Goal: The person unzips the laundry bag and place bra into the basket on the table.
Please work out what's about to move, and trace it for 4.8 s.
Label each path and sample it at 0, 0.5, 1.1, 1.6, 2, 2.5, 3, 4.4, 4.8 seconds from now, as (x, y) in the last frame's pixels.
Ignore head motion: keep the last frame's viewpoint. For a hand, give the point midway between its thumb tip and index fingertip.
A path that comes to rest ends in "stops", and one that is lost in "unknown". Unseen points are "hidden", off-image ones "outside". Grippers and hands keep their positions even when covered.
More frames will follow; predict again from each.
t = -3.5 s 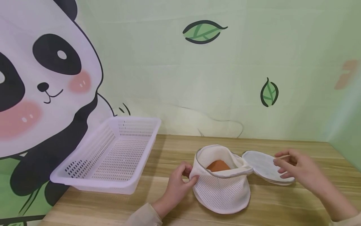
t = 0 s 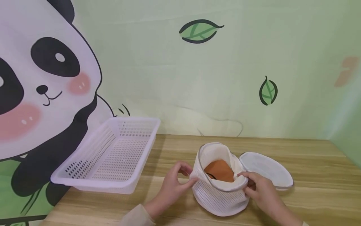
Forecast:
left hand: (191, 169) (191, 162) (217, 153) (229, 158) (227, 162) (223, 162) (218, 161) (212, 161) (210, 159)

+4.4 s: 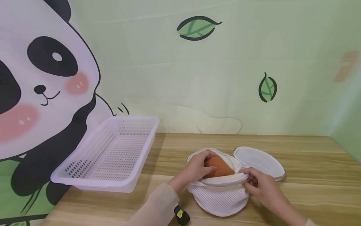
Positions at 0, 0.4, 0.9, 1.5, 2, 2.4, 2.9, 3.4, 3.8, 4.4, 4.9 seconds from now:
orange bra with black straps: (219, 167) (218, 167) (216, 165) (214, 162) (214, 158) (213, 156) (210, 151) (205, 146) (200, 139) (190, 129) hidden
left hand: (212, 158) (210, 157) (206, 153) (202, 150) (199, 146) (198, 143) (193, 139) (186, 133) (181, 128) (169, 116) unknown

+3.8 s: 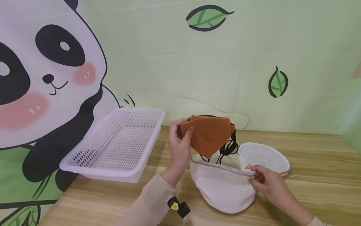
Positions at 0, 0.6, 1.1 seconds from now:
orange bra with black straps: (208, 134) (197, 124) hidden
left hand: (187, 122) (176, 110) unknown

